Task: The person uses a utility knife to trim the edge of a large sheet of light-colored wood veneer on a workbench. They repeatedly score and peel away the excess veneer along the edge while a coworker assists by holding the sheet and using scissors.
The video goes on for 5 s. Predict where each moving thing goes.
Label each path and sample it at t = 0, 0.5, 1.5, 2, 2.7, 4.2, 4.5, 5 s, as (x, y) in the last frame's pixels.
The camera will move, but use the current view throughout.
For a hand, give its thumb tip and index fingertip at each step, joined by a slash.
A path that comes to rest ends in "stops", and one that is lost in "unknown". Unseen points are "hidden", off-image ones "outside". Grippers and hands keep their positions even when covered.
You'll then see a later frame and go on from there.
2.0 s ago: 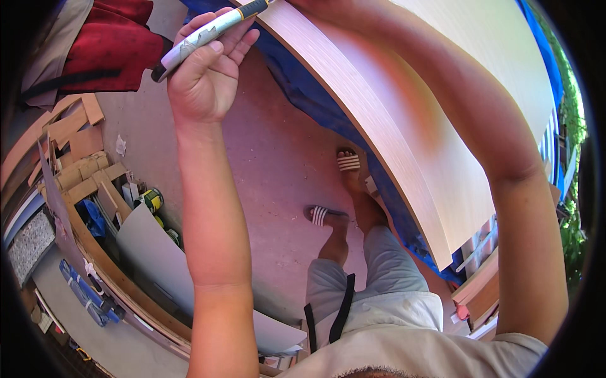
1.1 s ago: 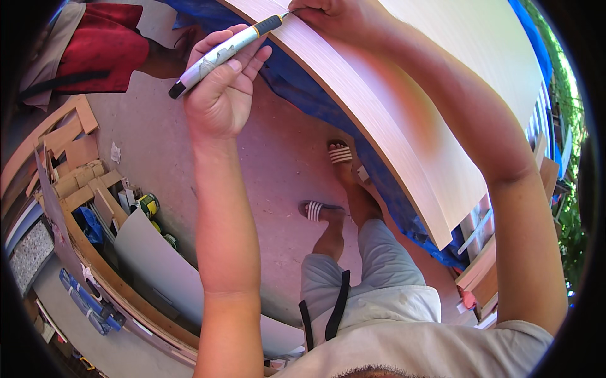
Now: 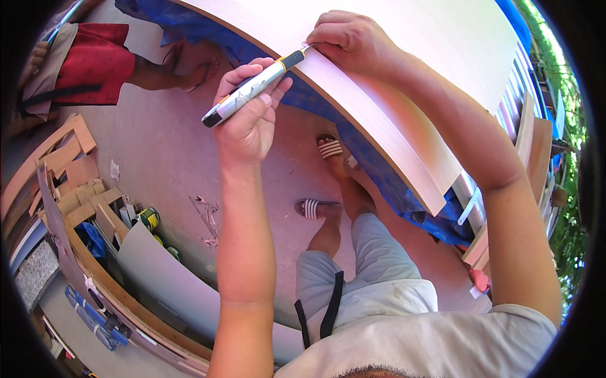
silver and black utility knife: (254, 87) (285, 111) (200, 325) (178, 293) (84, 72) (109, 1) stops
left hand: (265, 96)/(255, 66) (300, 120)/(290, 91) (211, 325)/(200, 318) (188, 293)/(173, 283) (92, 76)/(83, 61) (108, 6)/outside stops
right hand: (315, 46)/(311, 43) (345, 72)/(341, 66) (237, 146)/(236, 96) (230, 58)/(265, 11) (143, 24)/(114, 16) outside stops

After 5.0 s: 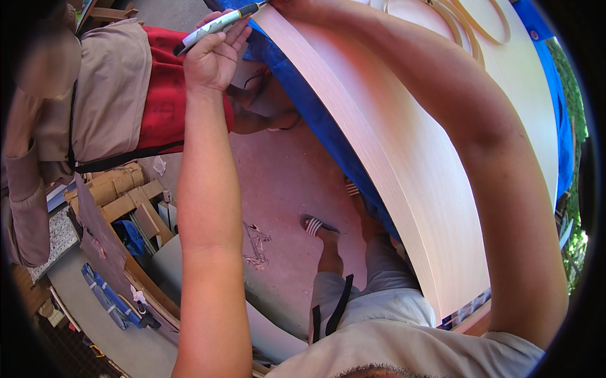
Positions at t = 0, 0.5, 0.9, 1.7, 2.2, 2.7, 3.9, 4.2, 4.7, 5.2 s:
silver and black utility knife: (216, 26) (219, 28) (222, 31) (238, 46) (265, 137) (222, 268) (210, 176) (212, 62) (212, 27) (219, 36)
left hand: (220, 35)/(218, 10) (222, 36)/(220, 12) (226, 40)/(224, 16) (244, 56)/(239, 31) (277, 150)/(260, 117) (230, 279)/(209, 260) (219, 191)/(196, 157) (218, 81)/(209, 44) (215, 38)/(215, 11) (221, 48)/(217, 24)
right hand: (274, 2)/(280, 2) (276, 4)/(282, 4) (280, 7)/(286, 7) (295, 21)/(291, 21) (336, 39)/(329, 8) (250, 69)/(250, 19) (417, 176)/(417, 162) (316, 31)/outside (282, 8)/(282, 9) (279, 14)/(284, 13)

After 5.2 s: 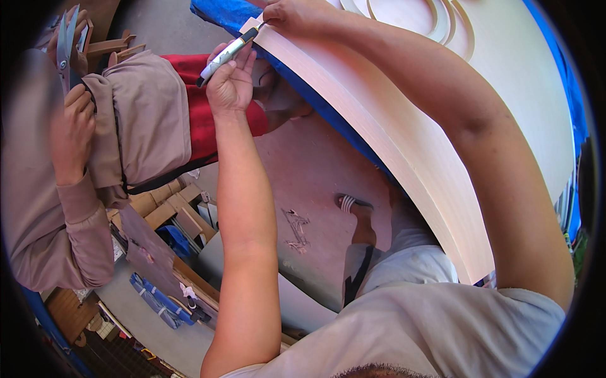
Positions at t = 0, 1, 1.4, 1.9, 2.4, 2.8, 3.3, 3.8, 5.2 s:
silver and black utility knife: (227, 54) (244, 66) (252, 70) (262, 74) (271, 82) (282, 92) (245, 62) (254, 71) (292, 95)
left hand: (232, 64)/(222, 44) (248, 76)/(238, 55) (255, 80)/(246, 60) (268, 84)/(258, 63) (277, 92)/(266, 68) (285, 102)/(276, 76) (250, 70)/(243, 49) (258, 83)/(251, 57) (298, 107)/(286, 83)
right hand: (275, 24)/(279, 21) (289, 36)/(297, 35) (297, 40)/(305, 39) (309, 44)/(318, 43) (320, 50)/(329, 49) (329, 60)/(329, 58) (301, 36)/(300, 34) (302, 43)/(308, 41) (336, 62)/(335, 60)

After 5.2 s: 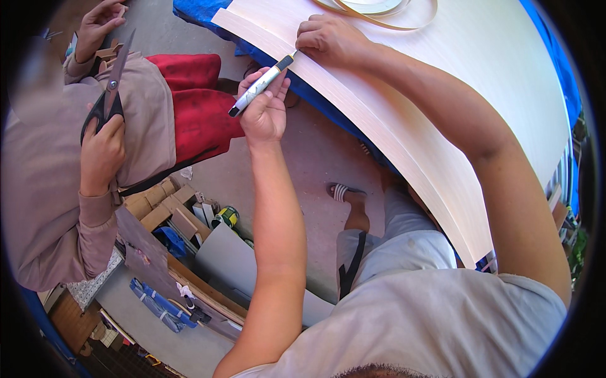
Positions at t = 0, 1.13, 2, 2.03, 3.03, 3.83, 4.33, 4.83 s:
silver and black utility knife: (261, 84) (321, 129) (373, 177) (375, 178) (404, 206) (428, 238) (438, 252) (444, 262)
left hand: (268, 94)/(255, 73) (330, 141)/(320, 117) (378, 188)/(374, 166) (379, 190)/(376, 167) (409, 217)/(410, 201) (431, 247)/(434, 234) (440, 260)/(445, 251) (444, 270)/(449, 261)
right hand: (303, 49)/(302, 47) (364, 98)/(366, 96) (412, 147)/(412, 147) (413, 149)/(414, 148) (440, 181)/(443, 183) (457, 217)/(458, 215) (464, 230)/(465, 231) (468, 242)/(469, 242)

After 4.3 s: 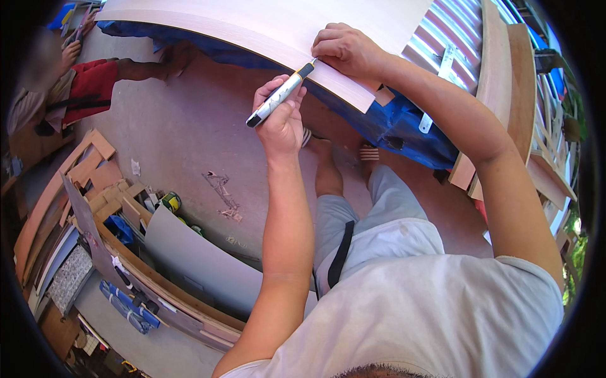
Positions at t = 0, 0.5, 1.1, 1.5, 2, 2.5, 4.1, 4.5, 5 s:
silver and black utility knife: (280, 94) (308, 112) (359, 177) (202, 232) (206, 243) (157, 211) (113, 120) hidden hidden
left hand: (290, 105)/(277, 79) (317, 124)/(305, 98) (366, 186)/(363, 168) (208, 232)/(200, 222) (213, 241)/(211, 237) (163, 207)/(162, 204) (115, 122)/(118, 117) (108, 97)/(111, 93) (105, 110)/(109, 107)
right hand: (320, 59)/(317, 56) (346, 77)/(344, 73) (405, 156)/(404, 145) (357, 88)/(362, 69) (292, 59)/(315, 50) (157, 36)/(169, 3) (158, 30)/(172, 6) (165, 33)/(174, 13) (412, 182)/(430, 173)

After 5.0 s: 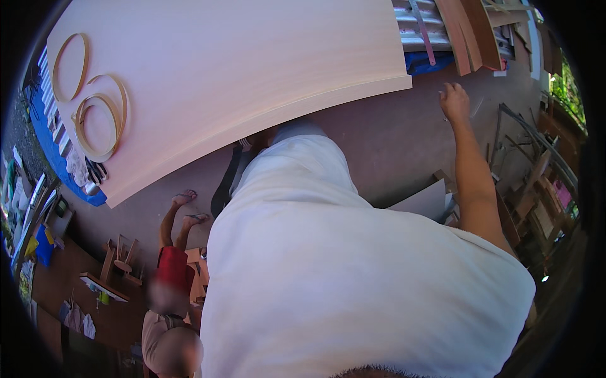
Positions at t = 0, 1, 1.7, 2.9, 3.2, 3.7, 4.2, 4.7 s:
silver and black utility knife: hidden (223, 263) (208, 248) (211, 236) (211, 233) (181, 243) (183, 217) (161, 182)
left hand: (205, 236)/(202, 232) (231, 266)/(231, 262) (213, 249)/(214, 246) (221, 235)/(222, 230) (215, 235)/(213, 228) (187, 241)/(176, 236) (184, 216)/(172, 212) (156, 183)/(149, 180)
right hand: (438, 92)/(442, 78) (320, 141)/(307, 111) (196, 185)/(173, 167) (130, 234)/(125, 230) (156, 207)/(153, 203) (193, 207)/(177, 205) (193, 177)/(189, 178) (164, 150)/(162, 149)

